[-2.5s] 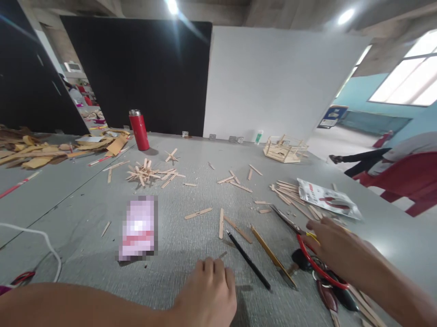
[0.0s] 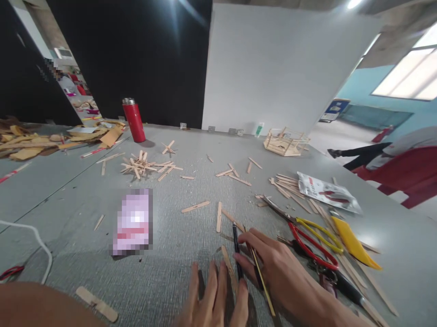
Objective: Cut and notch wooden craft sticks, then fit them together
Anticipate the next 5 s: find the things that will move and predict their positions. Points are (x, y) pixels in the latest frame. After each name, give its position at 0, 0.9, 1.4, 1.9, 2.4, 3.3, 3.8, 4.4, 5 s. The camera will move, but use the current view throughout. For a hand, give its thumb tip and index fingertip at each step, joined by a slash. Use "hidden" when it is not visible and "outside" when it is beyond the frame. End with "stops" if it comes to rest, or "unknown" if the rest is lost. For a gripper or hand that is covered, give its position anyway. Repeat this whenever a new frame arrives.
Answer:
wooden craft stick: (229, 266) (238, 264) (243, 265) stops
slim gold craft knife: (260, 273) (290, 270) (287, 269) (285, 267) (285, 269) (288, 278) (288, 273) (287, 280) (286, 277)
left hand: (232, 303)/(241, 281) (243, 301)/(250, 273) (256, 322)/(251, 264) (255, 321)/(249, 264) (256, 325)/(252, 263) (256, 325)/(247, 266) stops
right hand: (243, 249)/(241, 252) (242, 253)/(254, 273) (243, 244)/(258, 267) (243, 244)/(258, 267) (243, 248)/(260, 269) (242, 248)/(260, 271) (243, 245)/(263, 269) (241, 252)/(256, 272) (241, 251)/(255, 270)

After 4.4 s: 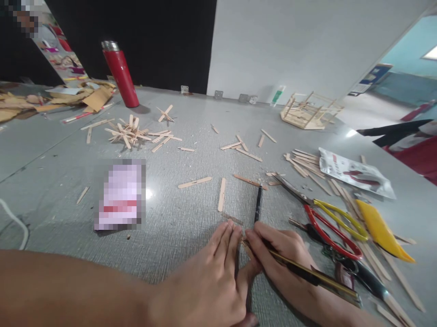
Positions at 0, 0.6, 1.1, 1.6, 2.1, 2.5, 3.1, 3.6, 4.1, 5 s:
slim gold craft knife: (301, 270) (302, 268) (303, 258) (304, 255) (302, 252) (301, 254) (300, 249) (297, 246) (294, 245) (298, 268)
left hand: (260, 315)/(255, 251) (259, 314)/(253, 249) (258, 311)/(252, 251) (256, 310)/(253, 250) (259, 313)/(258, 251) (258, 311)/(254, 250) (260, 310)/(255, 246) (260, 310)/(255, 248) (259, 307)/(254, 246) (259, 313)/(261, 243)
right hand: (247, 235)/(264, 258) (247, 235)/(264, 257) (249, 233)/(267, 257) (248, 229)/(270, 253) (248, 231)/(270, 253) (253, 230)/(269, 259) (248, 227)/(258, 246) (246, 222)/(265, 247) (240, 223)/(260, 247) (267, 249)/(269, 254)

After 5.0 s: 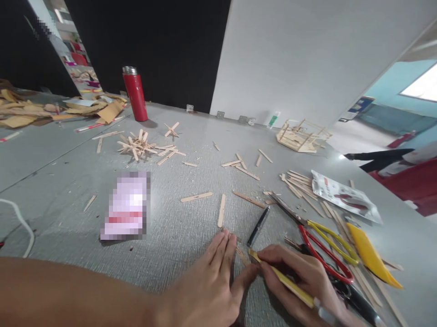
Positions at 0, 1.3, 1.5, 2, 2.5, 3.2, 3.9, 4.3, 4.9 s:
slim gold craft knife: (290, 285) (289, 290) (287, 289) (279, 289) (281, 289) (282, 288) (289, 295) (288, 295) (294, 278)
left hand: outside/(256, 259) (240, 294)/(258, 270) (240, 292)/(245, 254) (245, 295)/(243, 262) (257, 318)/(249, 267) (248, 298)/(243, 256) outside/(253, 264) outside/(249, 265) outside/(257, 265)
right hand: (262, 266)/(264, 271) (265, 264)/(261, 277) (260, 262)/(260, 276) (256, 270)/(255, 281) (258, 266)/(257, 278) (255, 266)/(251, 275) (275, 268)/(257, 287) (250, 273)/(252, 273) (251, 243)/(262, 271)

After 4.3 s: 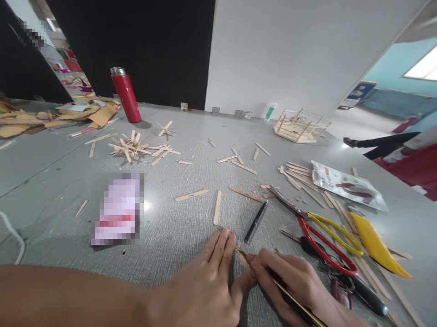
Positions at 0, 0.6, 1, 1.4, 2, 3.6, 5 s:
slim gold craft knife: (286, 292) (294, 274) (292, 270) (296, 270) (277, 259) (342, 262) (287, 285)
left hand: outside/(247, 262) outside/(255, 261) outside/(252, 260) outside/(252, 259) outside/(256, 265) outside/(255, 265) outside/(243, 256)
right hand: (245, 271)/(248, 270) (248, 239)/(260, 268) (247, 239)/(263, 266) (250, 238)/(264, 269) (295, 271)/(279, 258) (280, 252)/(278, 251) (247, 246)/(264, 273)

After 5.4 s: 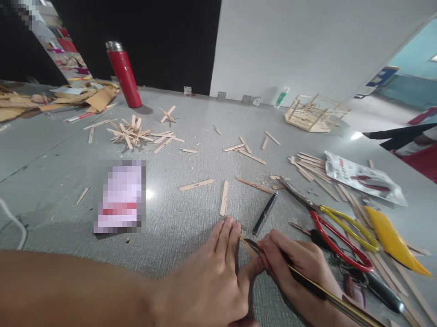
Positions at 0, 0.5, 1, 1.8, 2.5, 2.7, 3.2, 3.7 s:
slim gold craft knife: (307, 284) (322, 273) (355, 237) (398, 191) (415, 195) (416, 194) (435, 192) (394, 169)
left hand: (261, 320)/(255, 247) (262, 325)/(256, 252) outside/(261, 256) (252, 300)/(261, 259) (246, 281)/(257, 250) (252, 288)/(263, 259) (263, 316)/(263, 257) outside/(266, 260)
right hand: (261, 240)/(278, 268) (265, 252)/(264, 246) unknown

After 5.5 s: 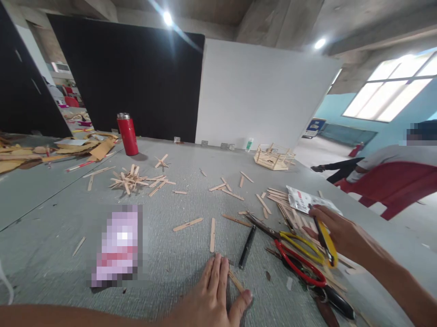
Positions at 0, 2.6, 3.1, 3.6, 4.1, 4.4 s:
large yellow utility knife: (326, 240) hidden (283, 283) (289, 294) (294, 294) (292, 291)
left hand: (231, 311)/(242, 280) outside/(240, 286) stops

